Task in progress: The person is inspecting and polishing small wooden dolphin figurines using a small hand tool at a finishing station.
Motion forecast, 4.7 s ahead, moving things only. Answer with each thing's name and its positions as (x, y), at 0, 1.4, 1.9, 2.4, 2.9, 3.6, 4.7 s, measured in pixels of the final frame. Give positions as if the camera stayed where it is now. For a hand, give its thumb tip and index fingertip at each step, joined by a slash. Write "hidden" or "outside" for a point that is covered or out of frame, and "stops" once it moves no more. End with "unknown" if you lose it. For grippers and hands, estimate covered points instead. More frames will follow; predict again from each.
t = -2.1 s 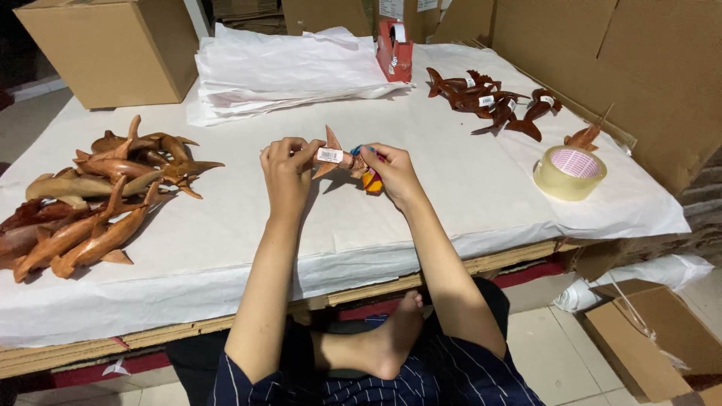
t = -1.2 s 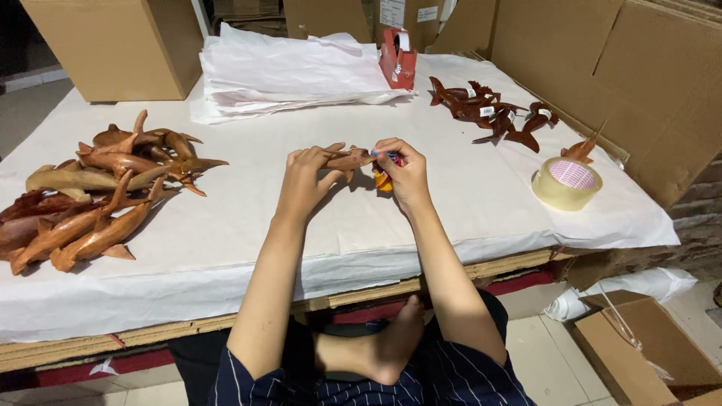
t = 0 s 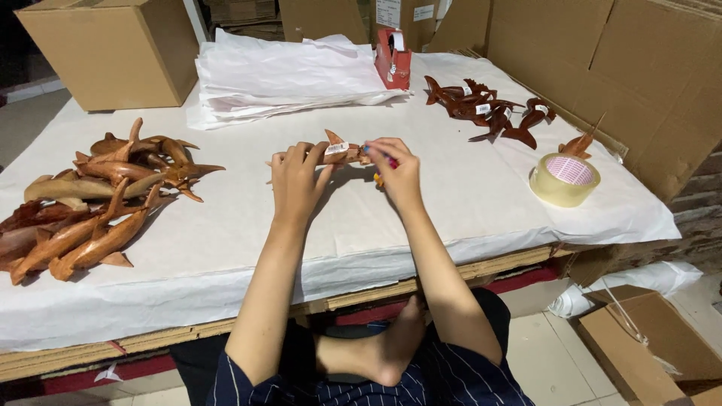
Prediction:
multicolored polishing cloth: (384, 166) (387, 158) (377, 172) (381, 165) (371, 159) (379, 154) (371, 154)
left hand: (334, 167)/(326, 146) (340, 168)/(328, 144) (338, 167)/(328, 146) (336, 174)/(330, 151) (335, 179)/(325, 154) (321, 172)/(316, 158) (333, 166)/(327, 153)

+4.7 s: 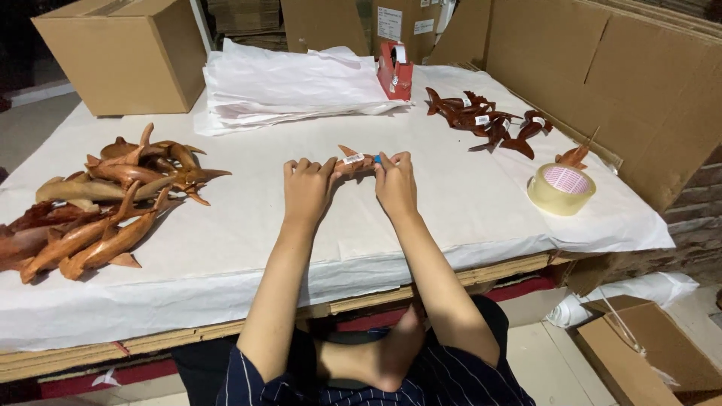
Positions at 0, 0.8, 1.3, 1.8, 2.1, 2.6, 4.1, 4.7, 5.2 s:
multicolored polishing cloth: (378, 161) (381, 168) (384, 169) (395, 166) (393, 174) (387, 172) (397, 172) stops
left hand: (341, 173)/(335, 160) (339, 187)/(333, 172) (349, 186)/(341, 173) (352, 180)/(350, 165) (351, 176)/(343, 161) (337, 171)/(332, 157) (340, 173)/(336, 156) (343, 172)/(340, 158) (345, 178)/(340, 163)
right hand: (379, 168)/(381, 154) (378, 165)/(376, 160) (376, 166)/(381, 161) (393, 158)/(392, 153) (385, 163)/(385, 153) (377, 164)/(381, 153) (396, 149)/(387, 154) (387, 160)/(386, 154) (383, 167)/(382, 158)

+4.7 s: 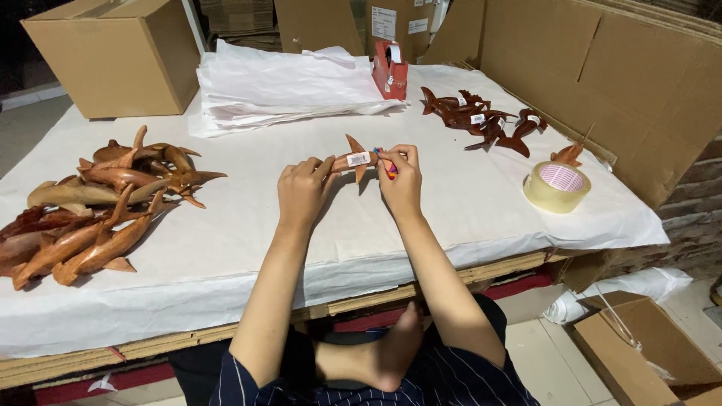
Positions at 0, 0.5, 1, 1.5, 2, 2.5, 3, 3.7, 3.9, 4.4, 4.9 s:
light brown wooden hammerhead shark figurine: (352, 161) (351, 165) (353, 167) (348, 166) (349, 160) (348, 162) (347, 156) (352, 166) (346, 159) (346, 172) (339, 168)
multicolored polishing cloth: (389, 168) (389, 170) (390, 170) (382, 170) (398, 159) (384, 166) (402, 159) (385, 156) (392, 160) (378, 176) (371, 181)
left hand: (337, 173)/(333, 159) (339, 179)/(333, 165) (342, 181)/(335, 166) (338, 183)/(330, 167) (338, 174)/(328, 161) (335, 175)/(328, 161) (339, 172)/(327, 160) (346, 178)/(337, 162) (341, 175)/(332, 158) (349, 184)/(336, 165) (336, 181)/(327, 164)
right hand: (380, 161)/(380, 155) (377, 167)/(376, 158) (380, 168)/(379, 162) (373, 176)/(375, 170) (395, 155)/(397, 150) (376, 167)/(373, 156) (401, 155)/(401, 151) (378, 154)/(378, 144) (391, 155)/(389, 151) (371, 169)/(370, 164) (360, 164)/(362, 160)

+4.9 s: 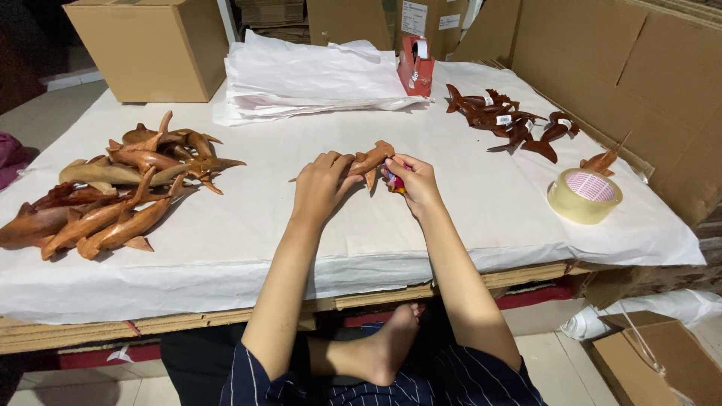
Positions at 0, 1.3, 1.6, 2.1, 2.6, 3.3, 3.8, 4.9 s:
light brown wooden hammerhead shark figurine: (363, 164) (373, 165) (370, 159) (374, 164) (373, 168) (376, 171) stops
multicolored polishing cloth: (395, 178) (393, 179) (389, 188) (402, 180) (403, 187) (401, 185) (418, 165) (410, 172)
left hand: (360, 177)/(352, 159) (374, 178)/(364, 160) (372, 175)/(360, 156) (370, 181)/(364, 159) (367, 185)/(365, 162) (365, 186)/(370, 164) (364, 184)/(369, 162) (369, 186)/(374, 165)
right hand: (385, 161)/(387, 156) (394, 164)/(388, 154) (387, 177)/(379, 169) (401, 162)/(398, 154) (393, 165)/(394, 163) (397, 156)/(395, 159) (425, 150)/(425, 143) (414, 147)/(406, 165)

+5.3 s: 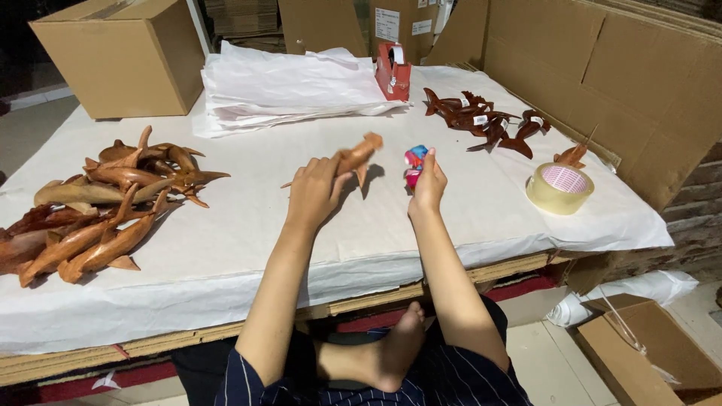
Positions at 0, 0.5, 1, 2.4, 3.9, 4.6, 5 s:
multicolored polishing cloth: (414, 166) (405, 165) (397, 160) (406, 166) (399, 159) (404, 160) (393, 163)
right hand: (433, 148)/(415, 156) (423, 147)/(406, 154) (439, 143)/(401, 142) (395, 178)/(396, 158) (382, 168)/(398, 140) (391, 157)/(398, 146) (381, 168)/(391, 152)

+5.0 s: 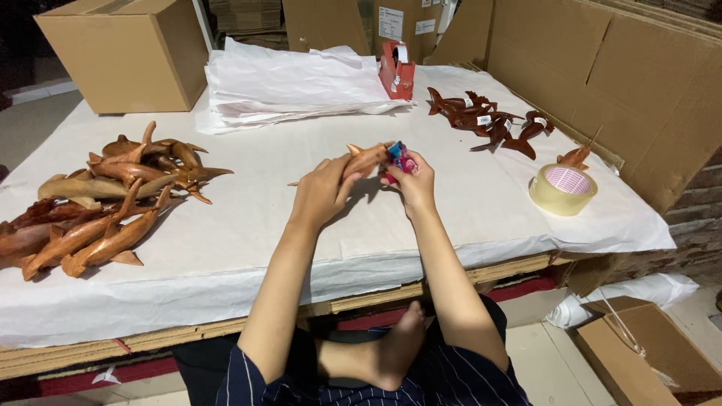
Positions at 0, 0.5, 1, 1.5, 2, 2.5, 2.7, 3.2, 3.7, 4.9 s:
light brown wooden hammerhead shark figurine: (361, 161) (364, 167) (365, 167) (356, 165) (353, 159) (370, 165) (379, 161) (368, 155) (364, 173) (356, 163)
multicolored polishing cloth: (398, 161) (384, 153) (393, 156) (387, 157) (386, 160) (388, 177) (398, 172) (395, 166) (393, 160) (364, 179)
left hand: (363, 175)/(352, 156) (357, 179)/(355, 162) (353, 180)/(357, 159) (347, 180)/(350, 159) (353, 174)/(340, 157) (360, 181)/(356, 166) (355, 180)/(353, 167) (354, 174)/(349, 167) (353, 183)/(346, 177) (344, 181)/(343, 174)
right hand: (387, 166)/(397, 151) (384, 157)/(380, 150) (381, 160)/(385, 152) (374, 157)/(377, 155) (395, 146)/(383, 154) (376, 169)/(375, 174) (389, 163)/(387, 172) (385, 158)/(390, 172) (388, 163)/(388, 151) (376, 182)/(364, 179)

